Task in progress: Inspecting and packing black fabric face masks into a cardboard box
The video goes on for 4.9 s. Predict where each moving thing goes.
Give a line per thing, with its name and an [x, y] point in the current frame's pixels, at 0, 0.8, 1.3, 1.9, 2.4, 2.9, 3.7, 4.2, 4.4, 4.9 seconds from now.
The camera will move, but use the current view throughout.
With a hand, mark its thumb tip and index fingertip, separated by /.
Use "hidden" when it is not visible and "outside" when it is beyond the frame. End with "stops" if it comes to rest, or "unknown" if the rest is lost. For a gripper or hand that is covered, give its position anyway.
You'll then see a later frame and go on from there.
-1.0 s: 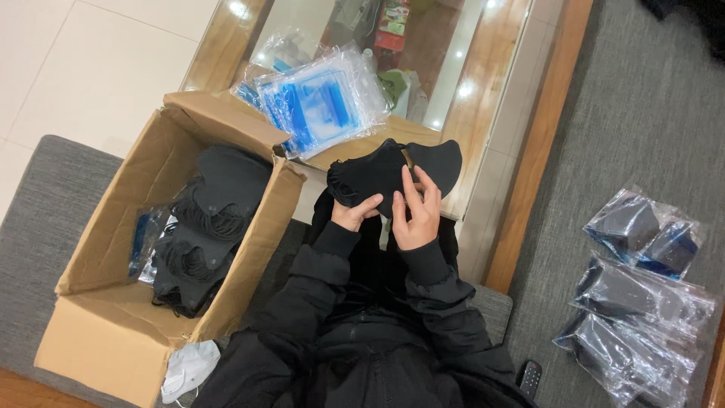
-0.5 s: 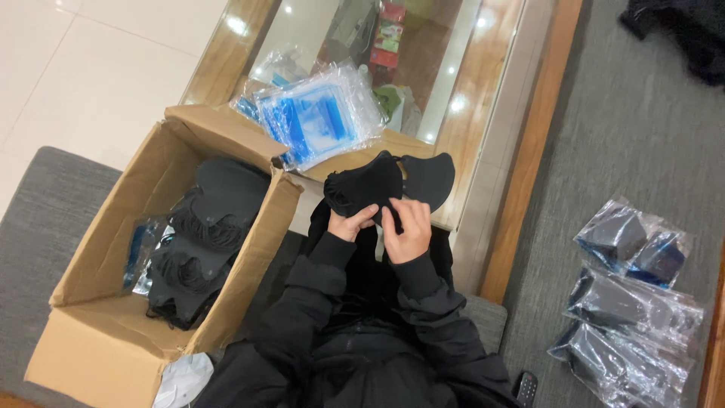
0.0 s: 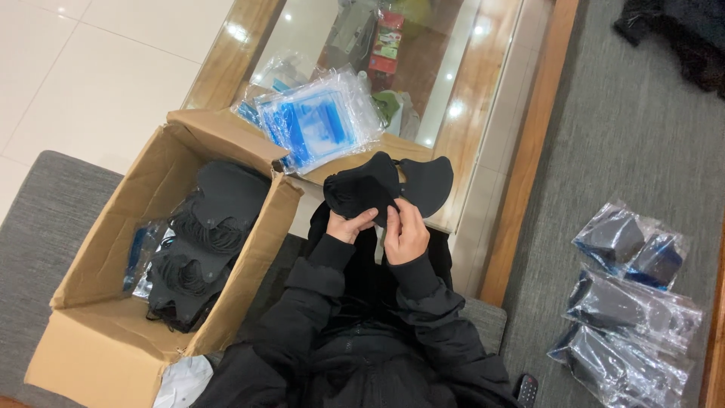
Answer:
black fabric face mask: [369, 190] [428, 180] stops
left hand: [378, 211]/[368, 191] [369, 204]/[352, 179] [370, 207]/[356, 184] [371, 208]/[358, 184] [371, 208]/[357, 185] [377, 213]/[364, 186] stops
right hand: [393, 208]/[391, 203] [440, 195]/[444, 193] [427, 196]/[438, 187] [424, 199]/[434, 189] [428, 201]/[433, 190] [382, 209]/[403, 182] [394, 207]/[397, 185] [387, 213]/[387, 199] [384, 213]/[381, 204] [386, 213]/[382, 207]

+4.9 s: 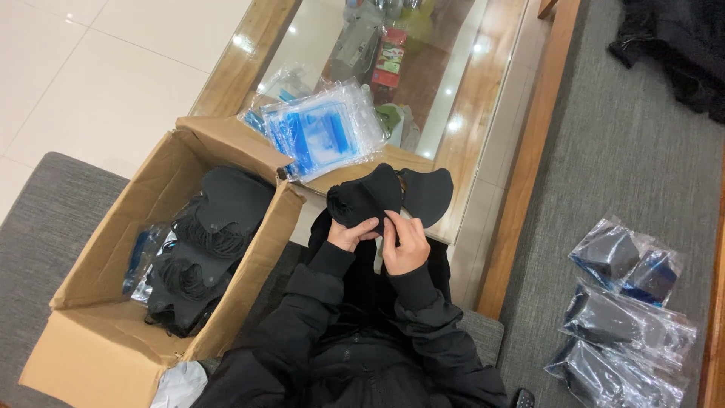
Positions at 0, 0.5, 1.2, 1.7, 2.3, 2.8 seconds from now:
black fabric face mask: [372, 197] [380, 190] [428, 189] stops
right hand: [389, 220]/[385, 213] [416, 214]/[414, 208] [438, 207]/[451, 200] [432, 208]/[453, 196] [427, 210]/[445, 196] [427, 209]/[436, 195]

